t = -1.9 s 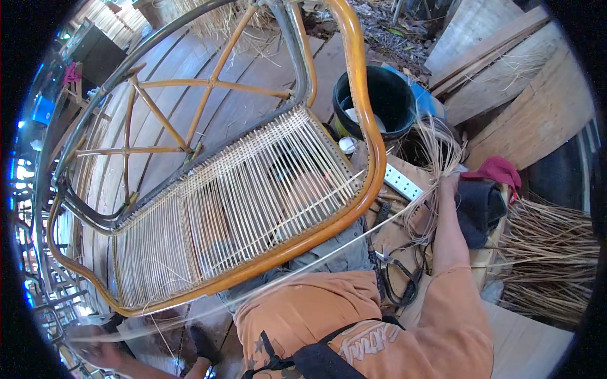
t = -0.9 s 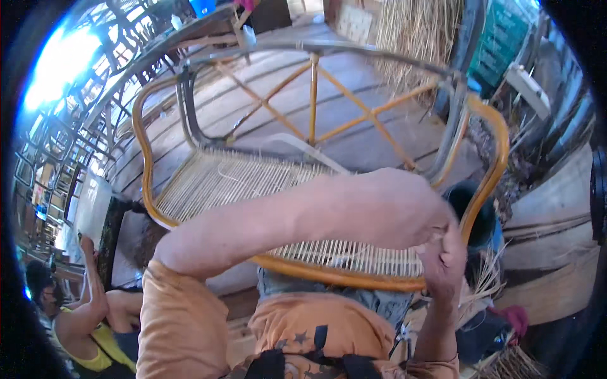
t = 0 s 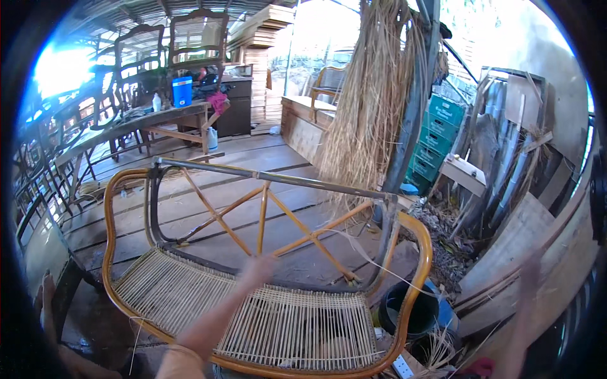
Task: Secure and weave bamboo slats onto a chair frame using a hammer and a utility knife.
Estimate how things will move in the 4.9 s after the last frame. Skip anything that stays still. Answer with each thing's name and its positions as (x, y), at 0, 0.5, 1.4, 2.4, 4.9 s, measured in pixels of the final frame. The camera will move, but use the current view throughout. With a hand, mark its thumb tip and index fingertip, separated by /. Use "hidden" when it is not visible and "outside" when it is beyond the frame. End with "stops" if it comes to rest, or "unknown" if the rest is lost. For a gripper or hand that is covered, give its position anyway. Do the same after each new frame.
long thin rattan strand: (379, 266) (332, 342) (316, 340) (307, 336) (233, 368)
left hand: (271, 270)/(271, 270) (312, 346)/(309, 352) (269, 346)/(266, 348) (243, 339)/(240, 342) (106, 271)/(108, 275)
right hand: (520, 268)/(524, 257) (356, 335)/(348, 338) (377, 318)/(372, 317) (384, 315)/(380, 312) (498, 308)/(496, 301)

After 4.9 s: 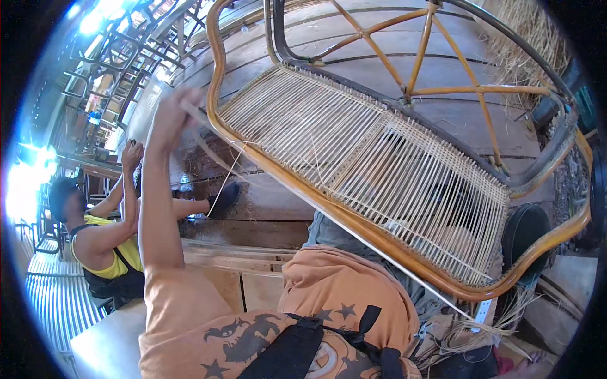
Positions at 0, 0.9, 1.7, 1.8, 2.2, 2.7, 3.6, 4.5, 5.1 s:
long thin rattan strand: (337, 223) (366, 306) (419, 330) (415, 316) (390, 282) (372, 262) (354, 206) (343, 178) (346, 180)
left hand: (194, 90)/(199, 95) (182, 279)/(175, 273) (373, 288)/(368, 282) (346, 280)/(342, 275) (257, 241)/(256, 249) (266, 230)/(259, 228) (323, 189)/(318, 185) (328, 172)/(328, 170) (340, 163)/(336, 168)

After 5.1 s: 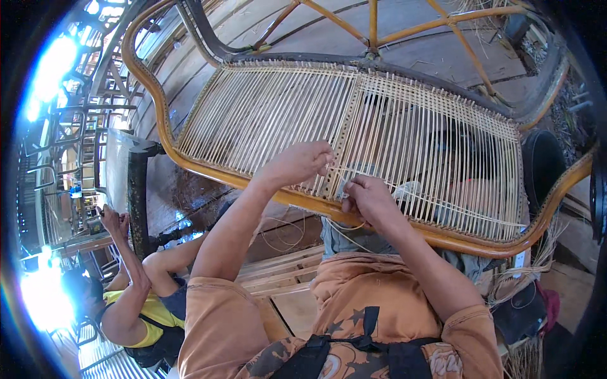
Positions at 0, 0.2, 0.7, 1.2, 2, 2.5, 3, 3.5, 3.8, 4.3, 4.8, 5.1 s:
long thin rattan strand: (343, 171) (335, 168) (328, 168) (442, 200) (421, 194) (423, 194) (438, 196) (451, 195) (453, 195) (442, 179) (364, 189) (338, 183)
left hand: (330, 155)/(327, 160) (331, 149)/(329, 156) (326, 160)/(314, 165) (305, 158)/(300, 156) (319, 164)/(312, 163) (314, 168)/(306, 169) (311, 168)/(305, 166) (321, 163)/(313, 161) (311, 151)/(306, 150) (265, 138)/(257, 139) (199, 136)/(196, 139) (189, 139)/(187, 138)
right hand: (347, 183)/(344, 193) (339, 176)/(337, 187) (325, 179)/(319, 190) (552, 223)/(549, 218) (552, 218)/(547, 214) (555, 243)/(557, 241) (533, 224)/(527, 213) (571, 229)/(568, 226) (569, 218)/(568, 221) (553, 219)/(549, 219) (523, 236)/(518, 230) (527, 249)/(524, 237)

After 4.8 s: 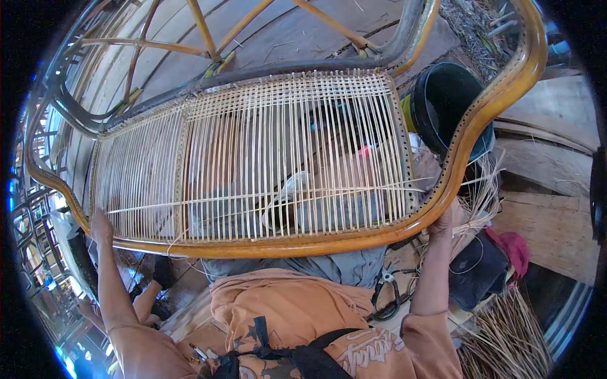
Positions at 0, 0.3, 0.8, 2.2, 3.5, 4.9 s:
long thin rattan strand: (256, 196) (230, 200) (202, 207) (276, 208) (278, 199) (266, 199)
left hand: (101, 213)/(101, 215) (96, 217)/(95, 216) (135, 188)/(135, 176) (181, 235)/(176, 232) (171, 235)/(167, 233) (171, 245)/(176, 257)
right hand: (443, 192)/(436, 186) (453, 205)/(447, 192) (472, 206)/(467, 201) (423, 177)/(421, 165) (450, 98)/(461, 102) (431, 117)/(437, 120)

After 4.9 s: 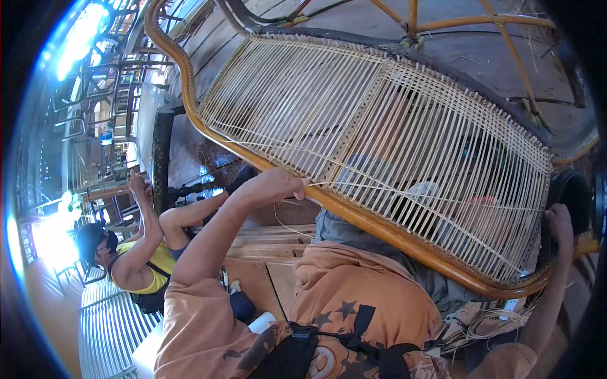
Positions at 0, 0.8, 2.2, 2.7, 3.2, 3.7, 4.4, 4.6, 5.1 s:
long thin rattan strand: (417, 195) (404, 169) (454, 157) (445, 150) (445, 132) (452, 127) (472, 132) (472, 129) (464, 134)
black-handled snips: (441, 326) (441, 326) (441, 326) (441, 326) (441, 326) (441, 326) (430, 329) (435, 352) (568, 239)
left hand: (303, 182)/(297, 195) (287, 121)/(279, 121) (345, 112)/(329, 111) (341, 107)/(326, 111) (356, 72)/(344, 76) (364, 54)/(360, 46) (531, 175)/(526, 169) (547, 187)/(547, 182) (556, 185)/(552, 187)
right hand: (551, 211)/(553, 216) (553, 201)/(555, 208) (542, 198)/(539, 200) (554, 186)/(550, 188) (550, 185)/(546, 190) (558, 300)/(559, 294) (422, 325)/(428, 326) (425, 351)/(424, 346) (548, 243)/(542, 251)

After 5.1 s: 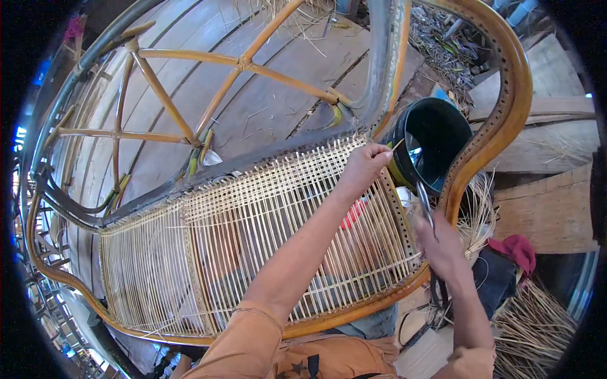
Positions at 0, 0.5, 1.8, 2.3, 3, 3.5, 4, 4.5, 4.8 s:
long thin rattan strand: (270, 211) (268, 211) (293, 204) (292, 205) (291, 204) stops
black-handled snips: (428, 213) (417, 178) (422, 315) stops
small glue applicator stick: hidden hidden (407, 202) (405, 204) (426, 169) (415, 160) stops
right hand: (417, 220)/(423, 222) (410, 181)/(419, 188) (420, 207)/(417, 199) (415, 205)/(415, 200) (444, 174)/(438, 179) (429, 163)/(425, 171) (428, 163)/(422, 171) (428, 163)/(422, 164) (429, 165)/(422, 163)

